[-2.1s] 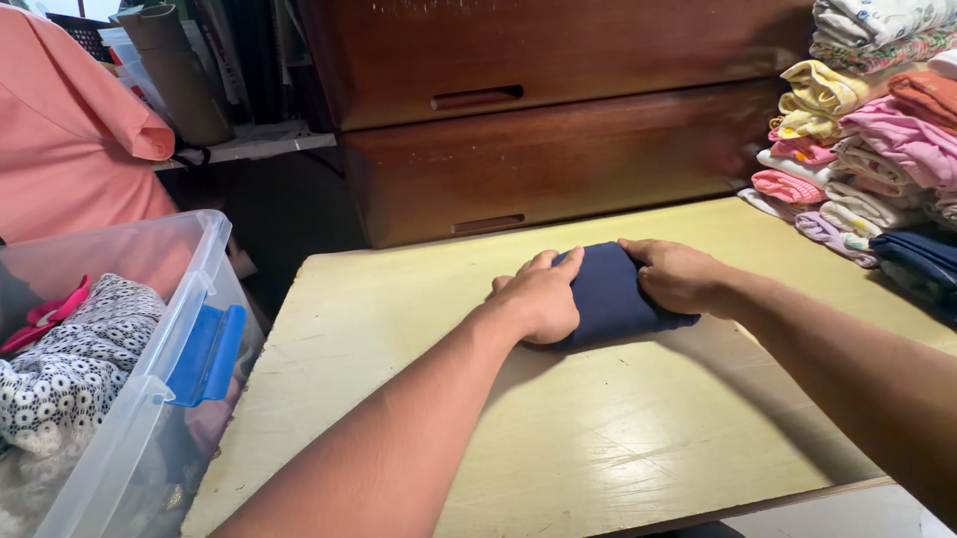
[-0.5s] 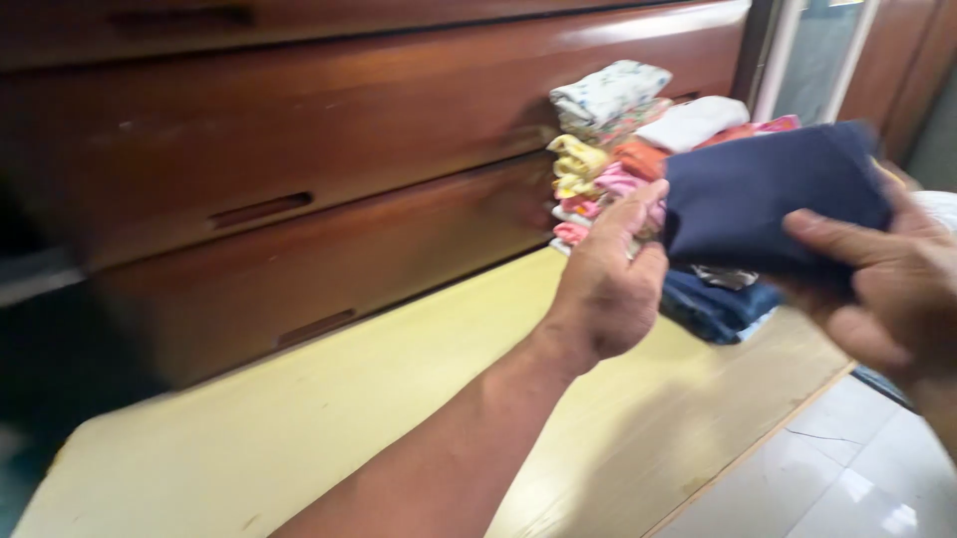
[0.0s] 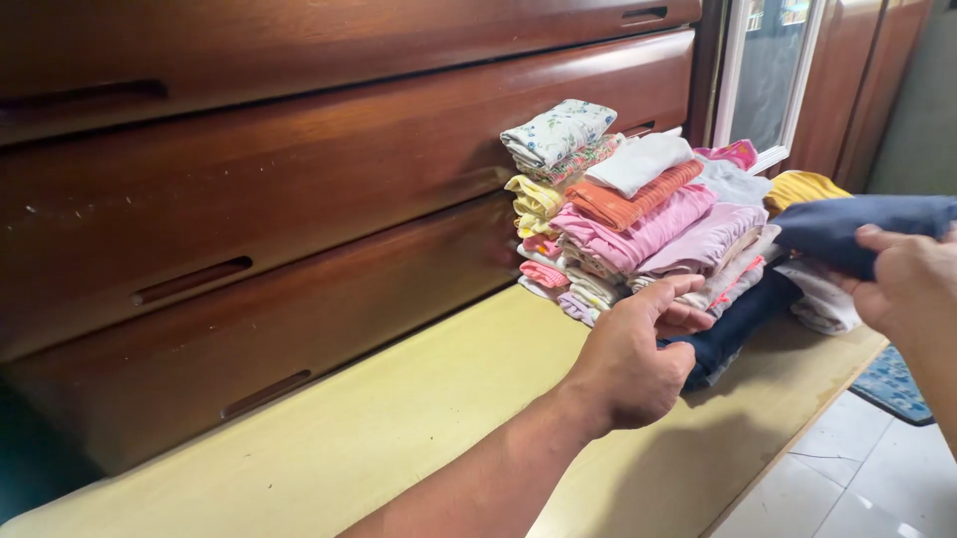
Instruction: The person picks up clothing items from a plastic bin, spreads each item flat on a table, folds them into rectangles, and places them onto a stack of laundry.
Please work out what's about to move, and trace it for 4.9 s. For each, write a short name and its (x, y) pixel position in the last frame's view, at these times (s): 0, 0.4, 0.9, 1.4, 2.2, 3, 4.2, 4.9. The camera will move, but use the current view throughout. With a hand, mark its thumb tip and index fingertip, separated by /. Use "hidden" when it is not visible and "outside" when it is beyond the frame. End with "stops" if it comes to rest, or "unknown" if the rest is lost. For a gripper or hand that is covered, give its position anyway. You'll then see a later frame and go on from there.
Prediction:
navy blue folded garment: (864, 232) (836, 248) (813, 262) hidden hidden hidden hidden hidden
left hand: (679, 350)/(699, 288) (678, 372)/(693, 318) (673, 370)/(695, 312) (421, 387)/(423, 318) unknown
right hand: (870, 222)/(875, 214) (804, 263)/(926, 260) (824, 234)/(829, 230) (434, 344)/(436, 333) unknown

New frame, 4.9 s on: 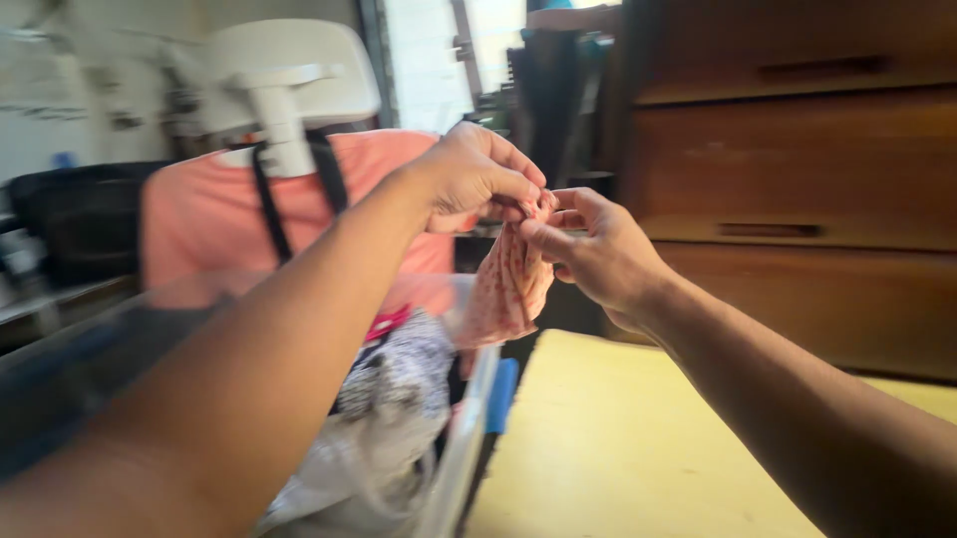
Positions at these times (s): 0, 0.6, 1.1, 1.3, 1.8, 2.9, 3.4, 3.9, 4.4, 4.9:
pink shirt with red print: (505, 287) (764, 364) (863, 393) (904, 392) (796, 283) (839, 478) (839, 472) stops
left hand: (533, 190)/(536, 184) (783, 247)/(762, 239) (878, 306)/(861, 312) (761, 336)/(770, 333) (654, 199)/(666, 192) (718, 486)/(695, 469) (689, 485)/(676, 471) (697, 423)/(673, 433) (709, 488)/(681, 472) (669, 418)/(657, 428)
right hand: (526, 232)/(533, 206) (808, 213)/(792, 246) (913, 248)/(919, 266) outside outside outside outside outside outside outside

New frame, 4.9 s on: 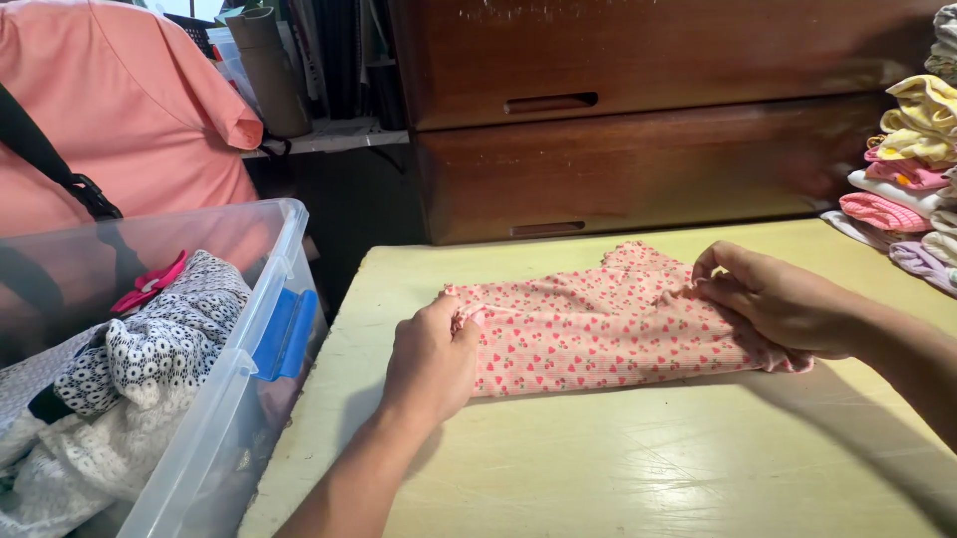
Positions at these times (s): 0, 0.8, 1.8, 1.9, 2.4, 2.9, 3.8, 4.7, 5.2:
pink shirt with red print: (616, 329) (593, 328) (605, 335) (604, 336) (607, 343) (608, 352) (596, 377) (599, 314) (605, 315)
left hand: (473, 320)/(463, 332) (456, 353)/(466, 304) (466, 311)/(483, 278) (468, 309)/(477, 295) (463, 307)/(464, 302) (526, 331)/(522, 321) (538, 432)/(598, 395) (588, 318)/(566, 372) (628, 341)/(590, 363)
right hand: (696, 283)/(701, 294) (685, 290)/(674, 252) (652, 273)/(604, 254) (649, 275)/(609, 263) (701, 271)/(708, 264) (618, 308)/(625, 278) (612, 332)/(599, 305) (698, 412)/(673, 343) (644, 320)/(605, 315)

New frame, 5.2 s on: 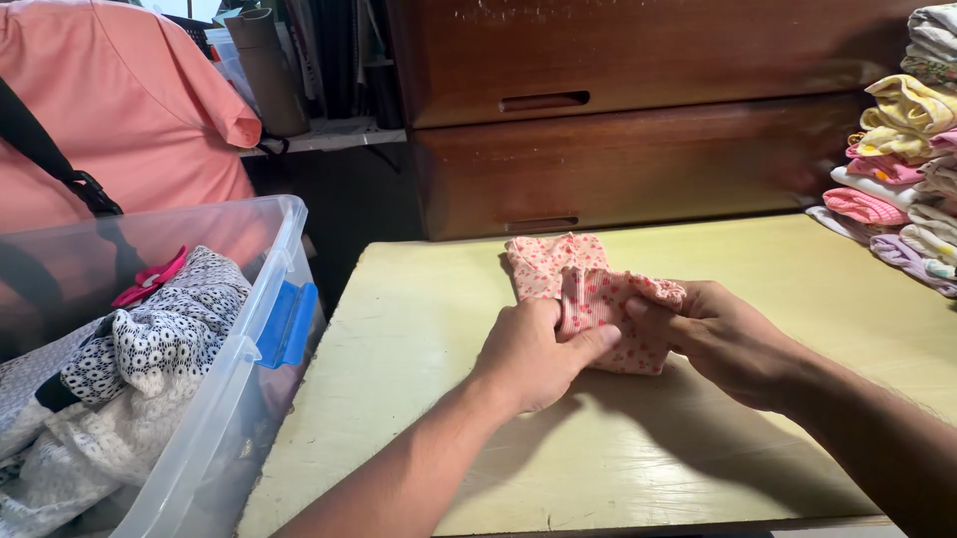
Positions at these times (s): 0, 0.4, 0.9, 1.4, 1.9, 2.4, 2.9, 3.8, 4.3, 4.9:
pink shirt with red print: (595, 303) (592, 308) (582, 306) (581, 305) (578, 312) (586, 290) (592, 285) (585, 279) (585, 283) (597, 304)
left hand: (617, 327)/(581, 350) (578, 300)/(561, 332) (558, 299)/(547, 315) (541, 301)/(547, 278) (536, 333)/(568, 304) (591, 366)/(573, 318) (574, 275)/(547, 311) (540, 266)/(540, 268) (540, 278)/(537, 279) (559, 291)/(567, 283)
right hand: (632, 307)/(595, 304) (625, 291)/(601, 308) (600, 276)/(601, 311) (592, 301)/(632, 299) (648, 369)/(598, 327) (638, 285)/(614, 304) (617, 274)/(608, 281) (604, 239)/(631, 274) (618, 256)/(631, 253) (610, 271)/(612, 268)

